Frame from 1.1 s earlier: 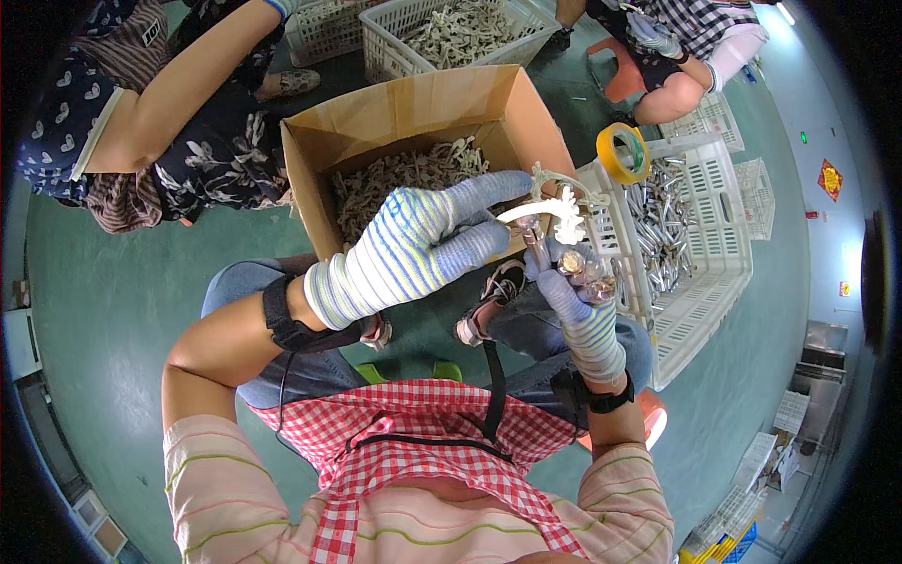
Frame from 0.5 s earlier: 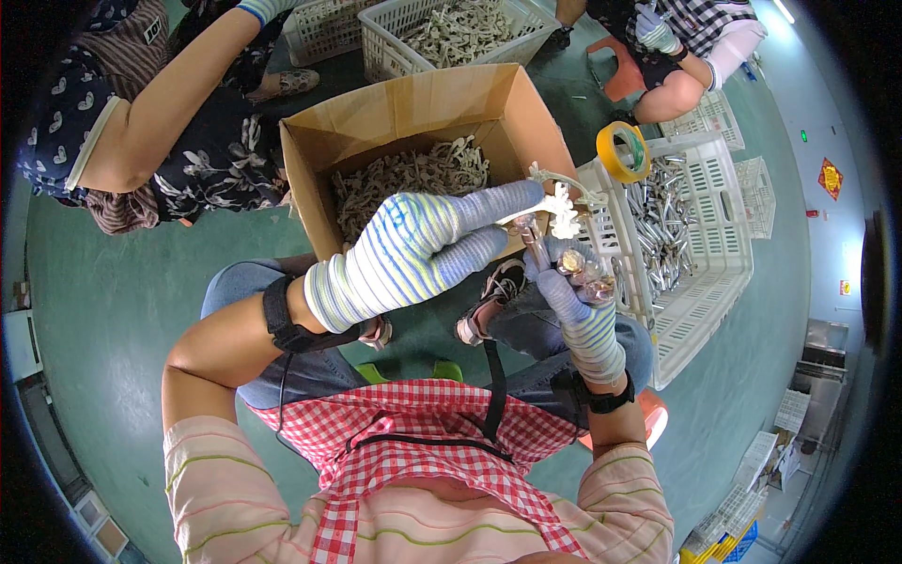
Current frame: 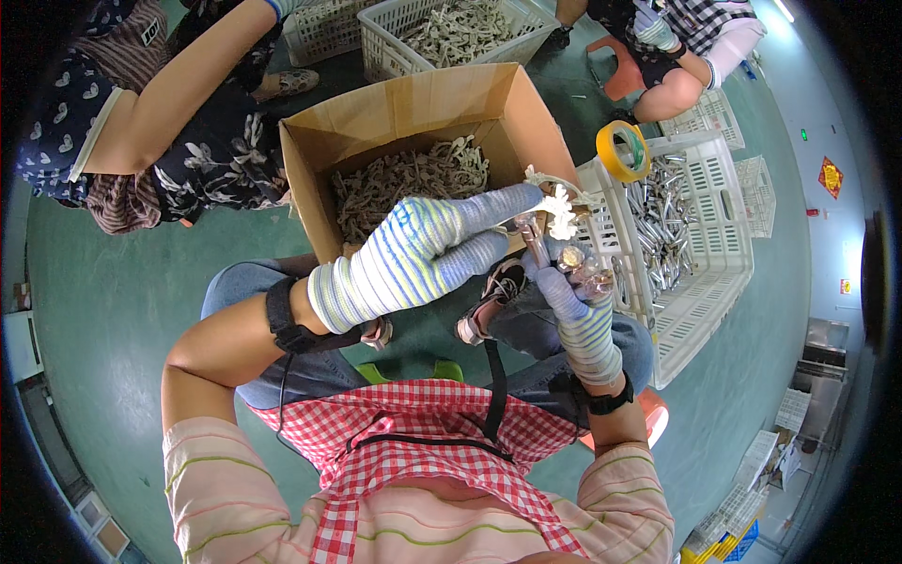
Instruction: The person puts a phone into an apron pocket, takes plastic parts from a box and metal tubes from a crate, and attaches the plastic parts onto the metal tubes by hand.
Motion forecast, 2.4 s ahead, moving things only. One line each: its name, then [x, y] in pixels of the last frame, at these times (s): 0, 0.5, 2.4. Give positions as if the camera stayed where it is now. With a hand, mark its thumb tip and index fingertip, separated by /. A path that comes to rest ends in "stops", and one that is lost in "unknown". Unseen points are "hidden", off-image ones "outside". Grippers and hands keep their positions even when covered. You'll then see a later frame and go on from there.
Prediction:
curved white plastic part: [554, 209] [552, 211] [497, 203]
bunch of metal tubes: [574, 262] [571, 261] [543, 272]
left hand: [497, 244]/[531, 190] [495, 258]/[525, 193] [497, 231]/[498, 210]
right hand: [539, 270]/[540, 244] [539, 269]/[538, 248] [517, 279]/[518, 246]

